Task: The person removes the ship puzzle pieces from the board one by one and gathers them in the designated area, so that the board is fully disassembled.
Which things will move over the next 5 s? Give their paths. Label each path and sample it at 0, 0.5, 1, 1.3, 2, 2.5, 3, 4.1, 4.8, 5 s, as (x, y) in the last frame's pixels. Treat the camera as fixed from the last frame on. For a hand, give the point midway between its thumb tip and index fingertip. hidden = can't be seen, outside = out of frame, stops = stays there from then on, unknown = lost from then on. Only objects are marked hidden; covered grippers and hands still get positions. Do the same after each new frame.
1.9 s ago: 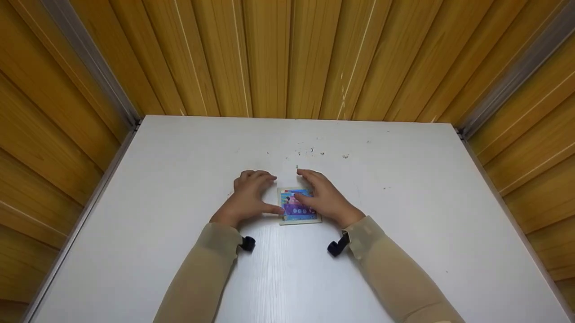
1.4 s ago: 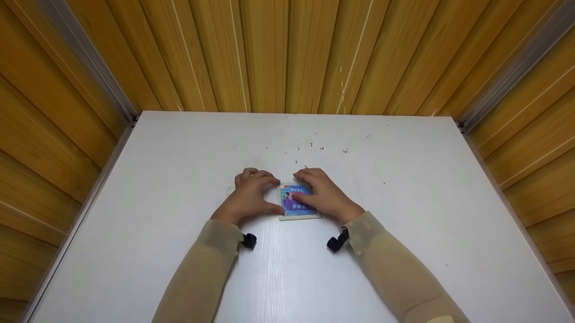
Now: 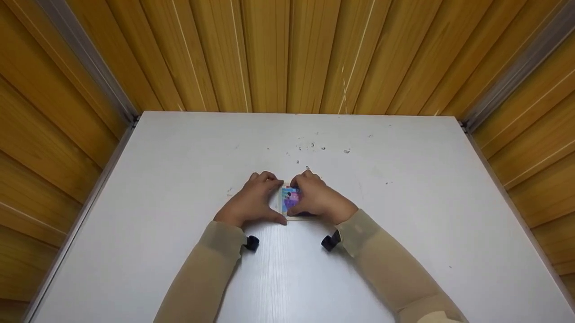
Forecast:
light blue corner puzzle piece with black spot: (287, 193) (287, 193) (287, 193) (287, 193) (287, 192) (288, 192) (287, 191) (292, 185) (324, 166) (333, 163)
right hand: (294, 204) (294, 203) (294, 202) (293, 199) (294, 195) (293, 194) (293, 194) (299, 187) (330, 166) (339, 164)

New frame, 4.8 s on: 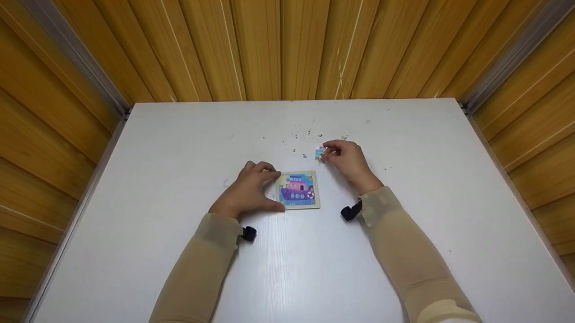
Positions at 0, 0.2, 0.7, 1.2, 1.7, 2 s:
light blue corner puzzle piece with black spot: (321, 153) (330, 150) (337, 149) (338, 149) (337, 150) hidden
right hand: (327, 154) (337, 151) (345, 149) (346, 148) (345, 149) (337, 148)

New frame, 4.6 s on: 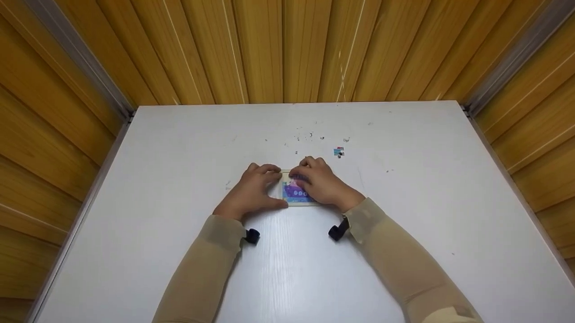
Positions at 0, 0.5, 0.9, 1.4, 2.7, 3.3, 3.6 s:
blue and pink puzzle piece with windows: hidden (297, 178) (298, 177) (299, 176) (302, 177) (314, 160) hidden
right hand: (297, 182) (299, 182) (299, 182) (300, 179) (300, 182) (318, 163) unknown

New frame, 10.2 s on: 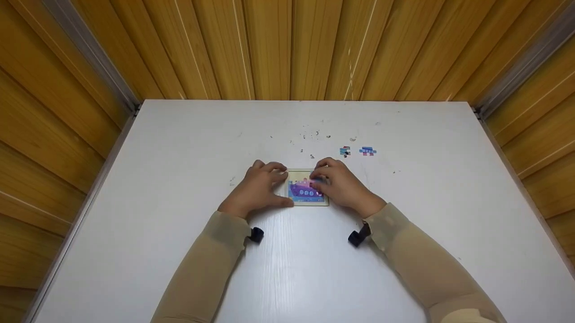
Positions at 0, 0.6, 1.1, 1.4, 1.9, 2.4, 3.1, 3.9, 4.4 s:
sky blue corner puzzle piece: (319, 179) (319, 179) (319, 178) (319, 178) (317, 175) (318, 175) (317, 175) (320, 171) (340, 157)
right hand: (315, 185) (315, 186) (315, 185) (315, 185) (316, 179) (319, 179) (319, 178) (322, 173) (346, 155)

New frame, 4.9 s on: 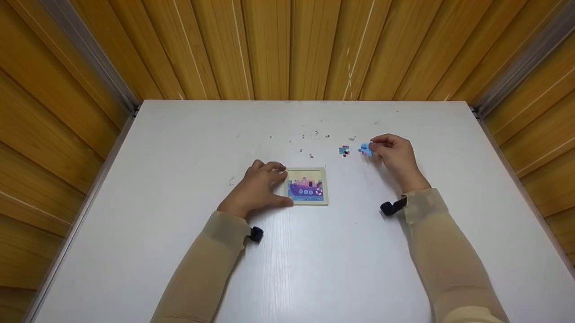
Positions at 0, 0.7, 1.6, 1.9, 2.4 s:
sky blue corner puzzle piece: (367, 149) (387, 149) (387, 151) (387, 151) hidden
right hand: (375, 146) (395, 146) (398, 148) (398, 145) (381, 142)

